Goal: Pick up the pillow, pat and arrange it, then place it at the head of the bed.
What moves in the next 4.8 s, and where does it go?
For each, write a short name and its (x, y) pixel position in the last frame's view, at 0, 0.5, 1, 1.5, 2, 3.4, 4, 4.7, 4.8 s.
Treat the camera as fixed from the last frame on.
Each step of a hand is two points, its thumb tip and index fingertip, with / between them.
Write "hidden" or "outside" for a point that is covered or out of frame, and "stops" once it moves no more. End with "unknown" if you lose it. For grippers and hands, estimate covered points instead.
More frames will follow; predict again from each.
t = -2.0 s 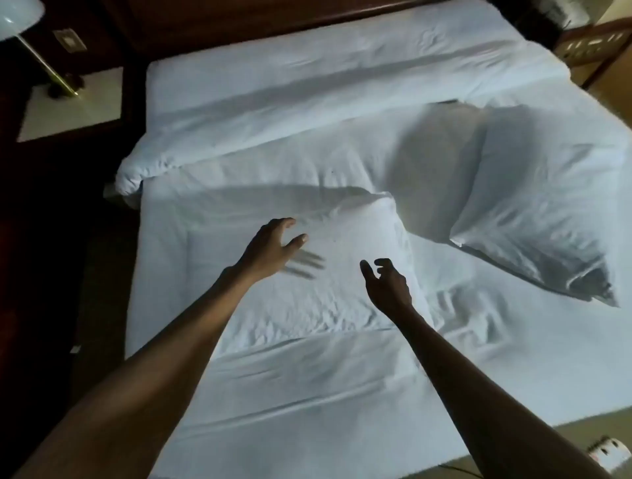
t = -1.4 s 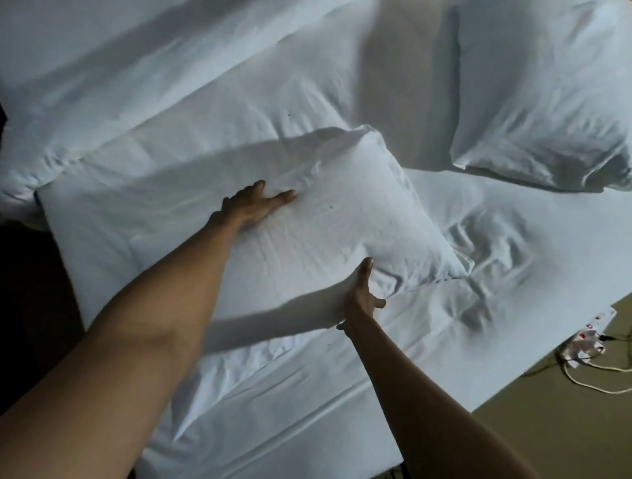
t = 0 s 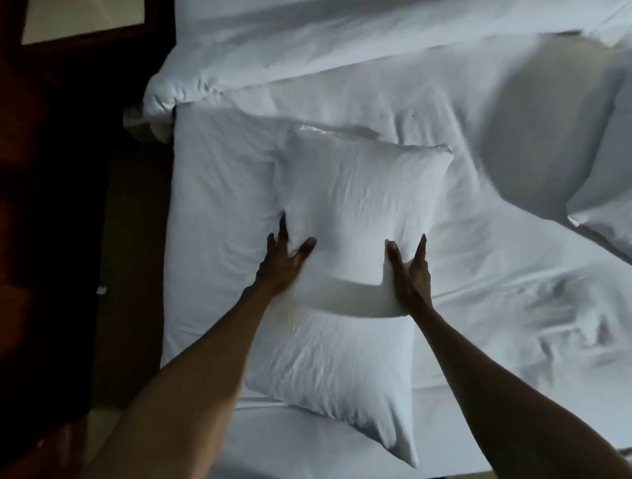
white pillow: (346, 277) (340, 285) (261, 370) outside outside outside outside outside outside
left hand: (314, 238)/(284, 211) (280, 245)/(260, 221) (27, 350)/outside unknown
right hand: (391, 243)/(423, 236) (396, 251)/(421, 230) (217, 316)/(337, 170) unknown

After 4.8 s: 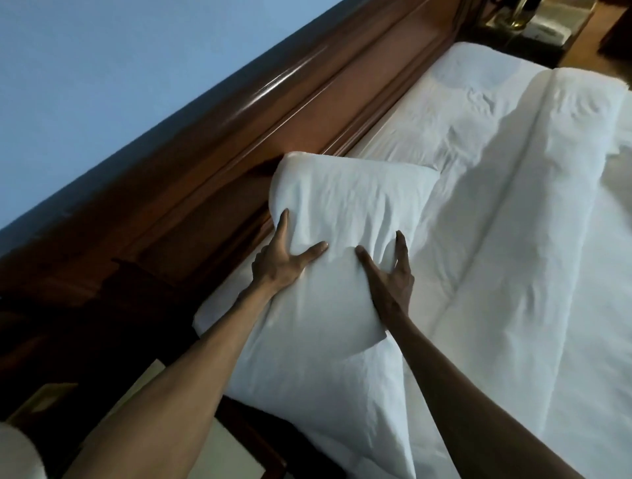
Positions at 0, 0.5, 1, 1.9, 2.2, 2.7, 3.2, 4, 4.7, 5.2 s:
white pillow: (334, 296) (338, 250) (342, 247) (347, 206) stops
left hand: (327, 241)/(285, 210) (348, 212)/(321, 182) (328, 198)/(317, 202) (318, 183)/(308, 173) (307, 193)/(294, 186) (320, 197)/(304, 185) (360, 159)/(354, 146) (346, 174)/(337, 162) (303, 194)/(294, 194) (539, 195)/(520, 181)
right hand: (362, 246)/(401, 230) (368, 224)/(402, 222) (388, 212)/(400, 226) (366, 176)/(378, 159) (352, 190)/(359, 173) (368, 177)/(375, 160) (372, 155)/(377, 143) (356, 169)/(361, 157) (385, 182)/(391, 184) (627, 201)/(613, 215)

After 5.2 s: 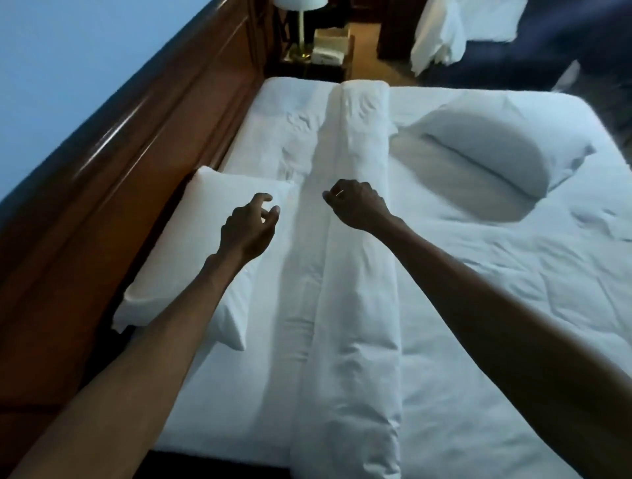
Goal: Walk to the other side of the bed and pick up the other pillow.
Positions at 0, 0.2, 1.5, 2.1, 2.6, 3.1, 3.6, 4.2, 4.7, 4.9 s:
left hand: (276, 206)/(271, 199) (421, 205)/(408, 193) outside outside outside outside outside outside outside/(610, 89) (576, 104)/(555, 105)
right hand: (325, 192)/(330, 200) (475, 200)/(472, 209) unknown

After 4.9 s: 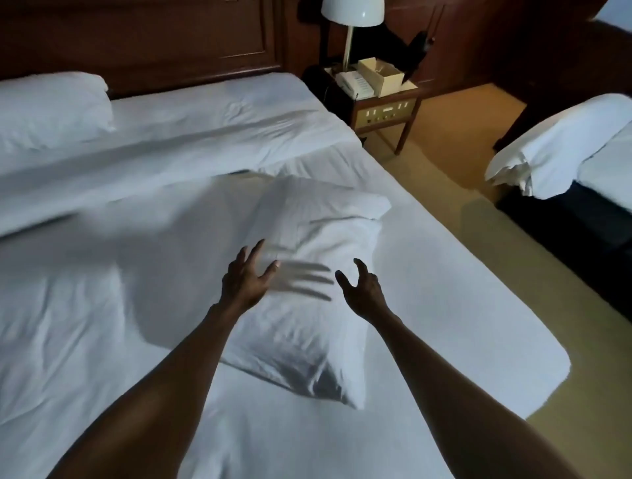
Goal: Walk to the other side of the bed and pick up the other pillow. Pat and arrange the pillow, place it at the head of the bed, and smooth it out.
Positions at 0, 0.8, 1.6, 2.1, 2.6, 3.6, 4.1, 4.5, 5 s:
white pillow: (306, 284) (305, 274) (448, 254) outside outside (528, 37) (401, 24) (335, 9) (275, 25)
left hand: (278, 263)/(263, 241) (292, 236)/(274, 216) (433, 183)/(419, 150) outside outside outside outside outside outside/(229, 0)
right hand: (337, 273)/(357, 262) (318, 239)/(350, 231) (476, 197)/(513, 171) outside outside outside outside outside (249, 4)/outside

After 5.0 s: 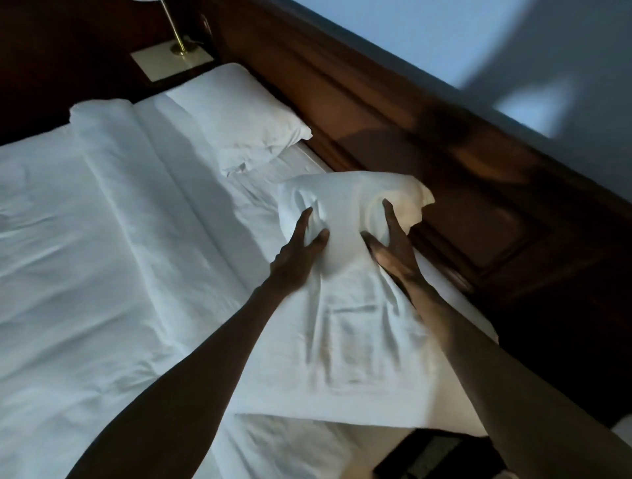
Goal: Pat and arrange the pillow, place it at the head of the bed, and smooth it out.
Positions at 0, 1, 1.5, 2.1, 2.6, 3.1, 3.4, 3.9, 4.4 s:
white pillow: (355, 301) (308, 237) (314, 239) (335, 234) (337, 234) (332, 238) (330, 242) (323, 222) (327, 230)
left hand: (328, 226)/(311, 204) (295, 218)/(274, 201) (293, 223)/(292, 212) (306, 230)/(304, 222) (331, 226)/(322, 206) (298, 184)/(276, 183) (289, 187)/(274, 185) (265, 178)/(266, 164) (327, 188)/(323, 173)
right hand: (362, 233)/(385, 200) (328, 213)/(339, 199) (358, 234)/(358, 236) (383, 206)/(385, 206) (387, 254)/(410, 249) (351, 183)/(366, 189) (334, 184)/(340, 191) (341, 158)/(344, 168) (341, 190)/(350, 180)

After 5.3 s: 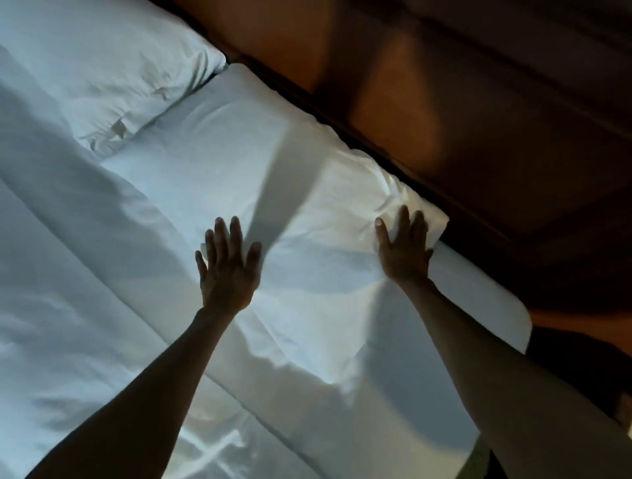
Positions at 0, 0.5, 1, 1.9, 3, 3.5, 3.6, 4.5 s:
white pillow: (104, 59) (104, 59) (104, 59) (104, 59) (83, 30) (94, 35) (100, 44) (100, 44)
left hand: (253, 248)/(229, 223) (334, 257)/(319, 224) (277, 145)/(262, 127) (103, 108)/(62, 85) (94, 88)/(95, 81) (126, 98)/(120, 95) (130, 92)/(114, 80) (214, 127)/(203, 105)
right hand: (380, 225)/(405, 211) (382, 220)/(400, 198) (298, 151)/(300, 139) (158, 85)/(142, 53) (173, 68)/(161, 68) (187, 89)/(183, 89) (176, 97)/(175, 80) (224, 105)/(227, 88)

